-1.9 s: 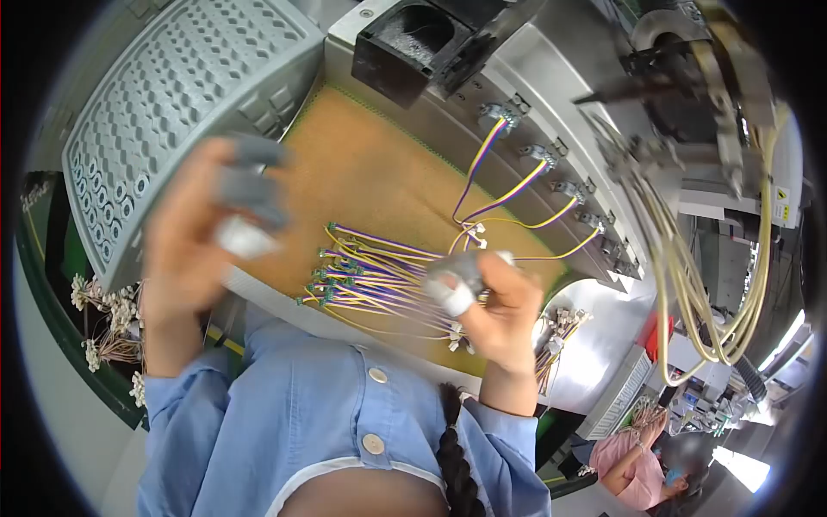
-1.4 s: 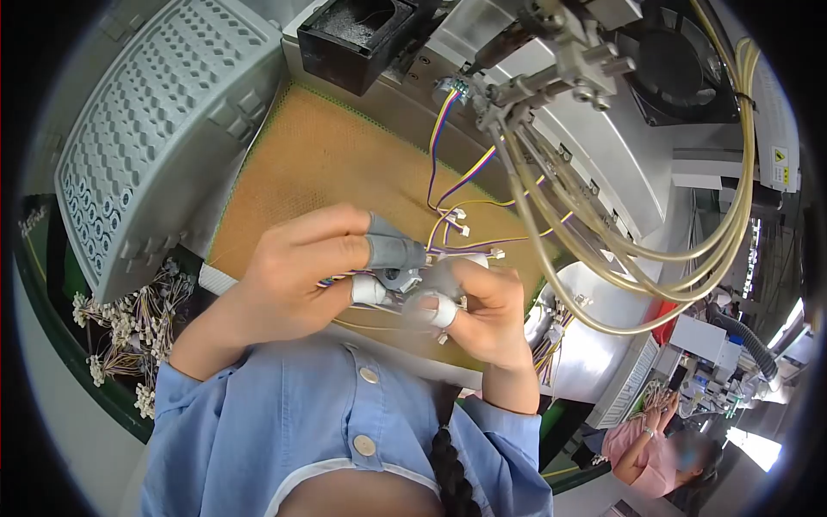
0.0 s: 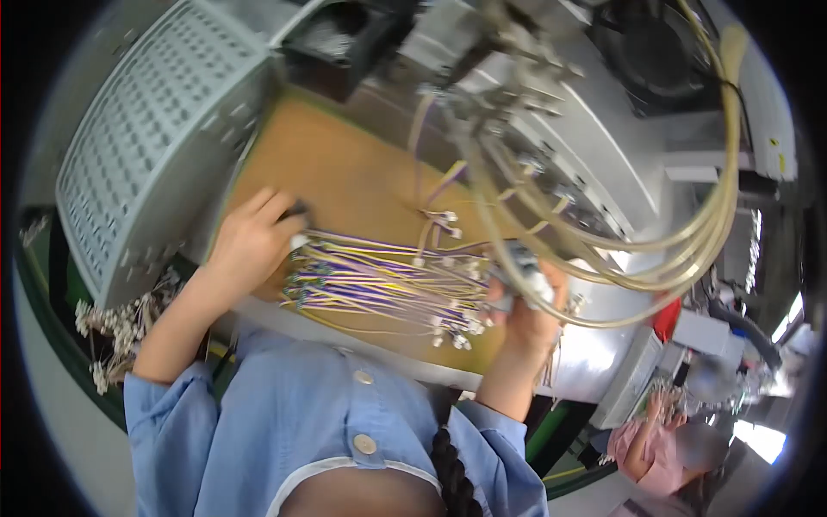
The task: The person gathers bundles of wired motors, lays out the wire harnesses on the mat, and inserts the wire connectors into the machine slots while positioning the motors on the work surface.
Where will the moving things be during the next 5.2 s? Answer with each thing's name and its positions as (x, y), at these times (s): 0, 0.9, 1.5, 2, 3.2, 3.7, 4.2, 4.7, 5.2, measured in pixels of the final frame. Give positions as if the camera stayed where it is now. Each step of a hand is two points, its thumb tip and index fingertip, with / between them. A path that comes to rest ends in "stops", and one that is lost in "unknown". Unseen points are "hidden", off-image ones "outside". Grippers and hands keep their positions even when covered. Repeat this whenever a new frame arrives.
yellow and purple wire harness: (498, 265) (506, 224) (511, 196) stops
small round metal motor: (519, 256) hidden hidden hidden (583, 218) (583, 218) hidden hidden hidden
yellow and purple wire harness: (375, 246) (384, 267) (425, 257) (434, 274) (546, 284) (563, 276) (535, 243) stops
small round metal motor: hidden hidden (135, 196) (388, 266) (593, 270) (598, 242) hidden hidden hidden
yellow and purple wire harness: hidden hidden hidden hidden (373, 220) (361, 223) (332, 212) (364, 147) (370, 153)
left hand: (286, 234)/(297, 217) (320, 272)/(320, 250) (132, 224)/(121, 186) (360, 279)/(380, 244) (307, 194)/(313, 180) (289, 200)/(293, 182) (254, 220)/(264, 203) (61, 228)/(59, 210) (56, 209)/(48, 196)
right hand: (535, 268)/(507, 247) (382, 286)/(391, 246) (426, 255)/(426, 251) (395, 298)/(422, 291) (607, 293)/(589, 265) (612, 263)/(597, 241) (347, 257)/(360, 212) (289, 180)/(291, 154) (315, 190)/(322, 175)

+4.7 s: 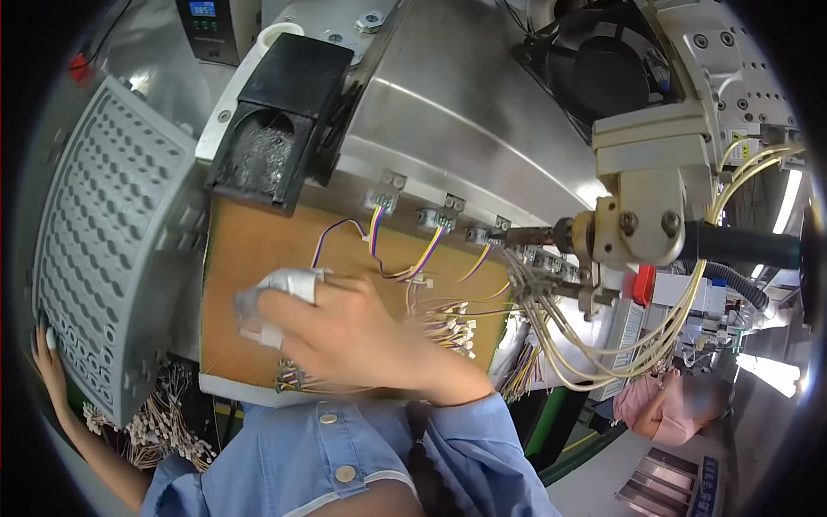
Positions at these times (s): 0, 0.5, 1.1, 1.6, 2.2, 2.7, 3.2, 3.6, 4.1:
yellow and purple wire harness: (320, 243) (326, 242) (298, 277) (341, 283) (357, 287) (376, 239) (342, 263) stops
small round metal motor: hidden hidden (267, 310) (296, 298) (338, 265) (365, 199) (372, 195) stops
yellow and purple wire harness: hidden hidden hidden hidden hidden (340, 348) (412, 354) (384, 308) (378, 318)
metal motor with attached wires: (380, 199) (380, 199) (380, 199) (380, 199) (274, 300) (326, 276) (374, 255) stops
metal motor with attached wires: (433, 218) (433, 218) (433, 218) (433, 218) hidden hidden (334, 314) (225, 275) (245, 283)
right hand: (267, 326)/(261, 305) (292, 324)/(293, 305) (287, 331)/(302, 316) (303, 319)/(300, 309) (345, 277)/(322, 269) (391, 207)/(347, 207) (388, 386)/(392, 345) (373, 313)/(365, 291) (356, 324)/(350, 300)

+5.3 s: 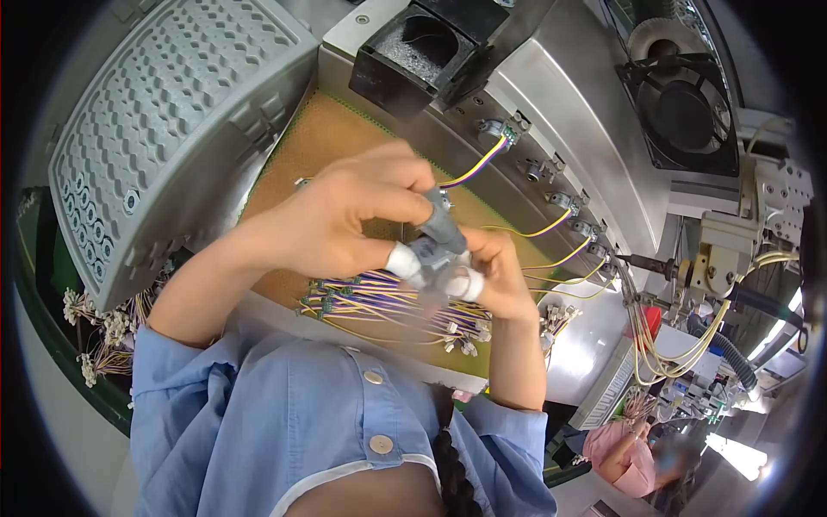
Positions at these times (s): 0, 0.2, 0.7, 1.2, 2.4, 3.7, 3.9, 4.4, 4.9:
yellow and purple wire harness: (455, 269) (469, 254) (507, 213) stops
small round metal motor: (433, 255) (474, 223) (527, 178) (535, 169) stops
yellow and purple wire harness: hidden hidden (419, 267) (443, 263) (486, 251) (494, 277) (524, 270) (533, 236) (529, 233)
small round metal motor: hidden hidden hidden hidden (84, 134) (509, 252) (549, 241) (562, 202) (565, 202)
yellow and purple wire harness: hidden hidden hidden hidden hidden hidden hidden (414, 268) (483, 294)
left hand: (399, 241)/(423, 224) (355, 239)/(375, 219) (375, 256)/(383, 239) (387, 256)/(411, 233) (77, 172)/(68, 133) (355, 244)/(371, 224) (336, 261)/(352, 245) (340, 253)/(355, 238) (333, 256)/(325, 220)
right hand: (431, 268)/(418, 250) (474, 235)/(448, 226) (547, 188)/(502, 172) (437, 287)/(455, 258) (486, 252)/(487, 249) (502, 268)/(477, 253) (561, 257)/(526, 237) (576, 214)/(538, 197) (459, 307)/(466, 286)

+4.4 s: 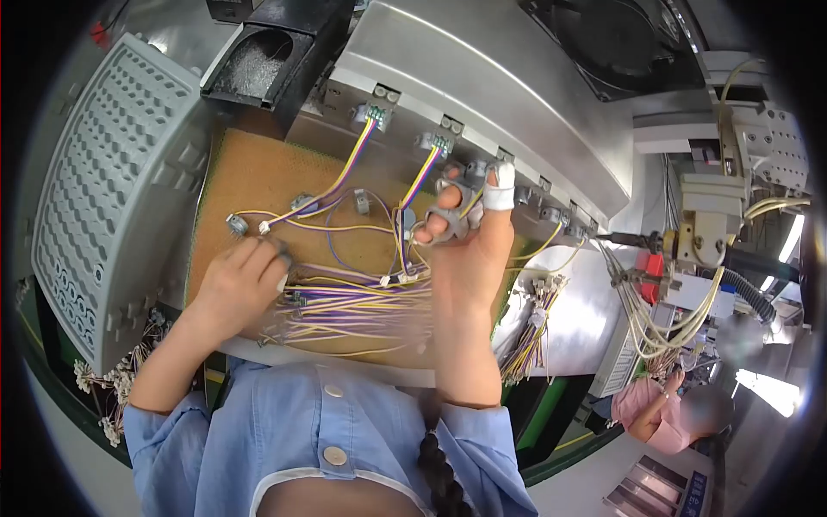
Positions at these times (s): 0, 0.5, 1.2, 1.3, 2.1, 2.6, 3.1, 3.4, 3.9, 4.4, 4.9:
yellow and purple wire harness: (342, 280) (375, 293) (418, 267) (420, 262) (417, 305) (432, 291) (475, 274) (498, 242) (487, 244) stops
small round metal motor: hidden hidden hidden hidden (372, 305) (407, 287) (487, 241) (519, 202) (521, 198) stops
yellow and purple wire harness: hidden hidden hidden hidden hidden hidden (356, 278) (387, 295) (326, 333) (381, 319) (394, 330)
small round metal motor: hidden hidden hidden hidden hidden hidden hidden hidden hidden (49, 263) (352, 318)
left hand: (272, 281)/(281, 263) (246, 289)/(221, 260) (43, 288)/(33, 271) (46, 278)/(37, 264) (329, 307)/(359, 280) (362, 291)/(387, 276) (306, 281)/(307, 268) (311, 296)/(322, 277) (286, 317)/(284, 301) (51, 277)/(41, 256) (332, 336)/(334, 293)
right hand: (499, 179)/(453, 171) (379, 317)/(377, 294) (429, 287)/(428, 273) (428, 276)/(437, 269) (396, 317)/(411, 309) (404, 300)/(392, 288) (504, 253)/(460, 239) (539, 215)/(494, 203) (354, 321)/(359, 283) (397, 299)/(394, 288) (376, 340)/(380, 327)

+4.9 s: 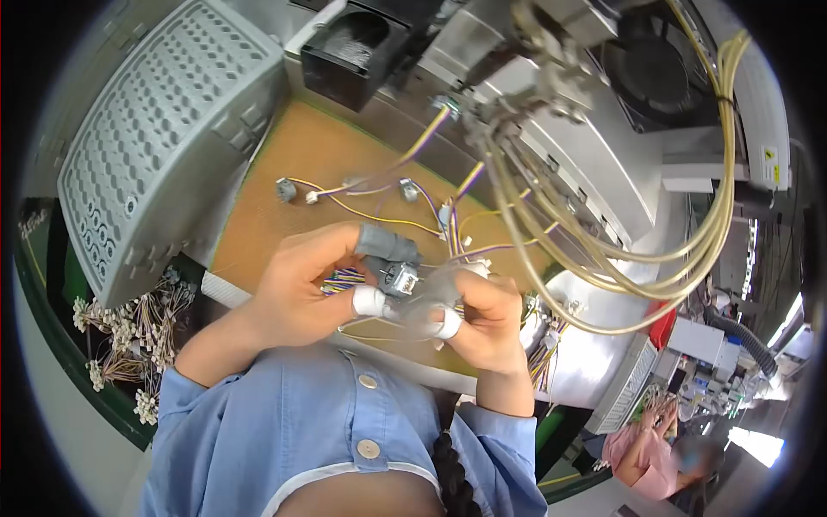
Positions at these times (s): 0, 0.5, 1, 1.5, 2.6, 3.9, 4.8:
yellow and purple wire harness: (446, 287) (455, 307) (484, 301) (550, 273) (541, 260) stops
small round metal motor: (401, 278) (433, 308) (487, 282) (579, 244) hidden hidden hidden
yellow and purple wire harness: hidden hidden hidden (384, 258) (442, 255) (467, 282) (574, 280)
small round metal motor: hidden hidden hidden hidden (86, 204) (451, 276) (594, 256)
left hand: (377, 292)/(389, 250) (392, 309)/(422, 294) (379, 260)/(389, 240) (347, 244)/(340, 230) (80, 217)/(77, 195) (405, 280)/(425, 269) (386, 286)/(399, 264)
right hand: (416, 306)/(420, 297) (437, 333)/(435, 328) (489, 305)/(462, 273) (590, 255)/(560, 240) (438, 259)/(431, 229) (446, 303)/(437, 288) (608, 266)/(582, 253)

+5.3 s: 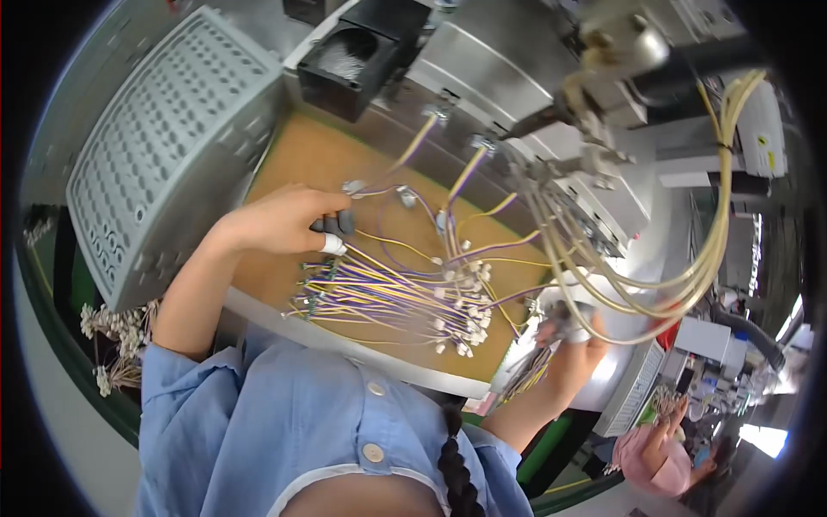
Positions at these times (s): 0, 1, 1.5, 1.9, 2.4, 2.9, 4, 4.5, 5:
yellow and purple wire harness: (388, 271) (340, 204) (332, 233) (314, 252) (308, 166) (318, 171) (360, 220) (369, 187) (409, 197)
small round metal motor: hidden hidden hidden hidden hidden hidden (311, 214) (368, 158) (424, 158)
left hand: (333, 244)/(333, 224) (164, 198)/(155, 171) (76, 251)/(72, 234) (86, 245)/(80, 229) (244, 196)/(246, 161) (270, 189)/(278, 159) (286, 220)/(304, 187) (332, 212)/(341, 170) (323, 251)/(329, 243)
right hand: (578, 310)/(568, 297) (340, 233)/(327, 201) (265, 268)/(260, 248) (242, 299)/(237, 289) (318, 190)/(308, 176) (320, 187)/(319, 180) (340, 238)/(361, 230) (361, 179)/(359, 169) (443, 160)/(407, 155)

